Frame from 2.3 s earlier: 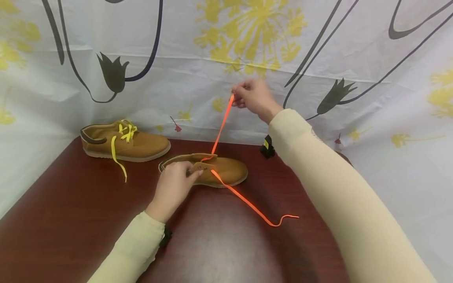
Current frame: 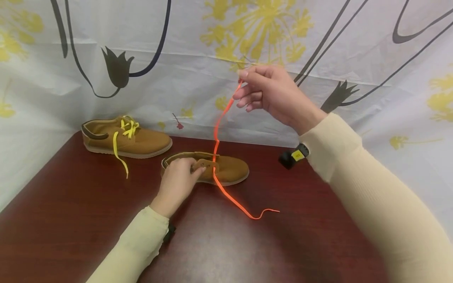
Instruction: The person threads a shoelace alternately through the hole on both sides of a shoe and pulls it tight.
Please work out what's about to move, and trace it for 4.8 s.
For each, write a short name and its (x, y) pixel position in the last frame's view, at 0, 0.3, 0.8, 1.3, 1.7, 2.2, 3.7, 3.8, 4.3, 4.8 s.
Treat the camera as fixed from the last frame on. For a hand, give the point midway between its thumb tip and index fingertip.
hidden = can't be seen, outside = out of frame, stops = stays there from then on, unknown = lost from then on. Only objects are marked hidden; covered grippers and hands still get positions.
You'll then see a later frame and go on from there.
right hand: (242, 79) (244, 107) (245, 153) (251, 179) (223, 188) (212, 179) (212, 175) (212, 175) stops

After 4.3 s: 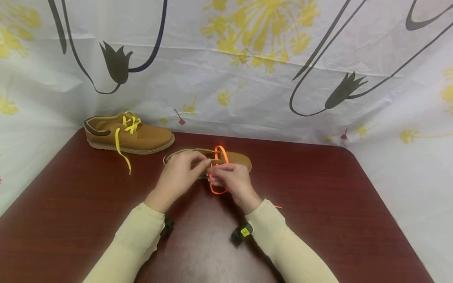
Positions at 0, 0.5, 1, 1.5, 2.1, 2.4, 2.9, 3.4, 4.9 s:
left hand: (211, 163) (207, 160) (209, 161) (213, 162) (210, 156) (211, 152) (205, 146) (191, 132) (150, 116)
right hand: (214, 170) (215, 168) (215, 168) (216, 168) (242, 148) (234, 158) (226, 164) stops

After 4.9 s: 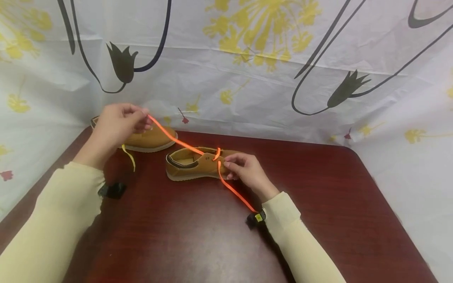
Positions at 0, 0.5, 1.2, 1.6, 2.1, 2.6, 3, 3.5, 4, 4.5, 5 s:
left hand: (153, 114) (171, 141) (184, 158) (188, 166) (189, 169) (191, 166) (198, 150) (212, 148) (213, 150) (213, 149) (213, 146)
right hand: (227, 163) (244, 168) (275, 208) (277, 212) (271, 214) (271, 224) (262, 213) (246, 181) (236, 144) (224, 137) (223, 136)

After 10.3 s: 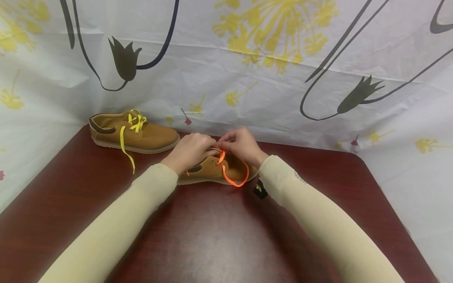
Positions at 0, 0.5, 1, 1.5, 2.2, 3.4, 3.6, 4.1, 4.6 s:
left hand: (223, 152) (224, 151) (223, 155) (222, 153) (215, 152) (189, 141) (186, 141) (170, 149) (153, 154)
right hand: (221, 146) (220, 147) (222, 150) (223, 148) (227, 138) (225, 156) stops

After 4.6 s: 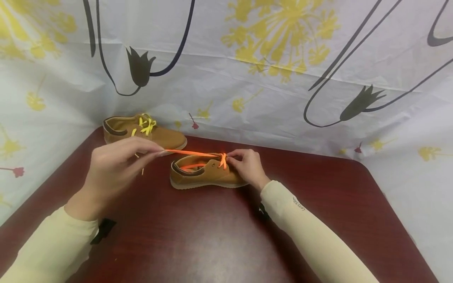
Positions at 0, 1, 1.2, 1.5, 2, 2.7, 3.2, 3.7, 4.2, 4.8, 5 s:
orange shoelace: (222, 160) (210, 145) (205, 163) (223, 161) (223, 157) (218, 154) (215, 154) (214, 154) (214, 155) (211, 153) (209, 152)
left hand: (168, 154) (209, 145) (214, 149) (217, 151) (215, 167) (217, 170) (217, 170) (218, 171) (220, 168) stops
right hand: (230, 157) (210, 150) (211, 148) (216, 147) (223, 147) (218, 160) (216, 160) (216, 162) (219, 164) stops

